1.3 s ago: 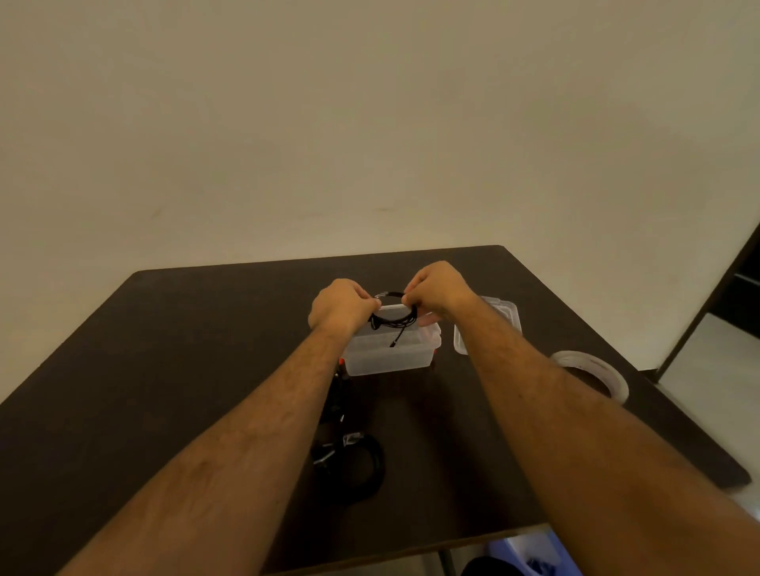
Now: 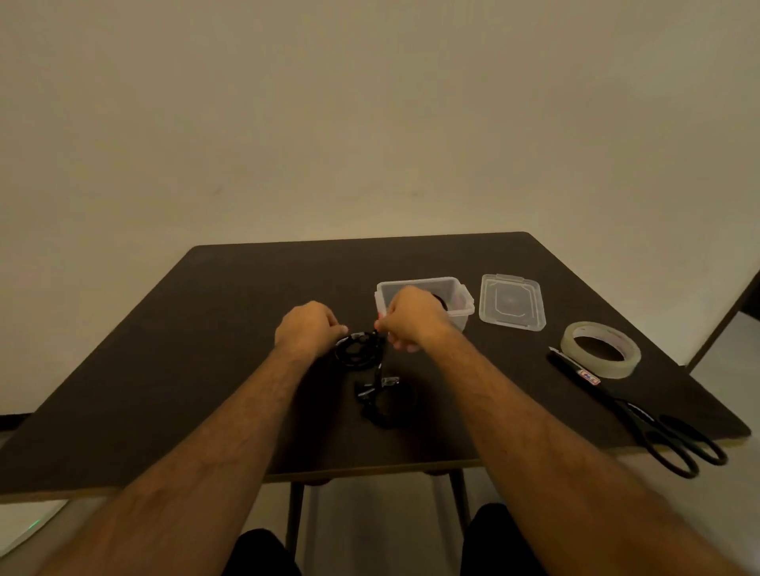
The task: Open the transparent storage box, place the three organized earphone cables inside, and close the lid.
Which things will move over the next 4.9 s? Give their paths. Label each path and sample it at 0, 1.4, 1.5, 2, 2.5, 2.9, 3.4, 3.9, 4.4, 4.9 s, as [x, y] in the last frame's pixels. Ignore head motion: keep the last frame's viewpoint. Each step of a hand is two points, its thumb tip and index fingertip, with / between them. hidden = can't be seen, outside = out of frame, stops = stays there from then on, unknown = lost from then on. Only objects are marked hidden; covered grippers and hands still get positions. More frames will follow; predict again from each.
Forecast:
coiled black earphone cable: [357, 349] [417, 283] [421, 286] [409, 306] [406, 307] [417, 309] [417, 309] hidden hidden hidden
coiled black earphone cable: [387, 400] [387, 400] [387, 400] [387, 400] [387, 400] [387, 400] [390, 398] [425, 314] [440, 298] [441, 306]
left hand: [345, 327]/[337, 332] [403, 279]/[397, 273] [405, 282]/[399, 277] [391, 296]/[387, 294] [395, 286]/[386, 277] [388, 343]/[378, 344] [383, 385]/[378, 383] [413, 293]/[406, 288] [429, 286]/[423, 281] [435, 297]/[421, 294]
right hand: [378, 321]/[389, 323] [434, 270]/[439, 268] [437, 273]/[440, 271] [414, 301]/[421, 300] [416, 287]/[423, 288] [408, 342]/[411, 345] [405, 378]/[408, 382] [433, 291]/[437, 291] [448, 281]/[451, 284] [449, 295]/[454, 298]

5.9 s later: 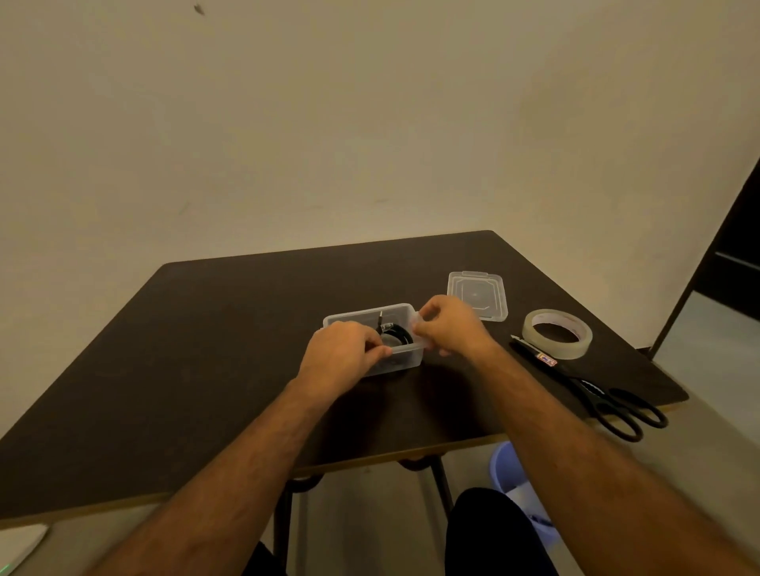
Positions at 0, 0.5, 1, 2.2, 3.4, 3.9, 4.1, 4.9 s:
transparent storage box: [379, 340] [381, 344] [381, 344] [376, 347] [375, 348] [398, 329] [428, 298] [528, 285]
transparent box lid: [477, 296] [471, 297] [423, 247] [373, 325] [373, 327] [392, 314] [421, 289] [518, 279]
left hand: [390, 348]/[385, 346] [383, 313]/[379, 311] [354, 289]/[352, 282] [341, 329]/[324, 338] [323, 323]/[323, 340] [349, 315]/[350, 323] [381, 285]/[383, 293] [487, 273]/[483, 276]
right hand: [413, 320]/[417, 314] [464, 323]/[465, 309] [453, 234]/[449, 239] [420, 307]/[416, 308] [413, 310]/[418, 317] [435, 301]/[433, 303] [467, 277]/[462, 278] [564, 267]/[562, 268]

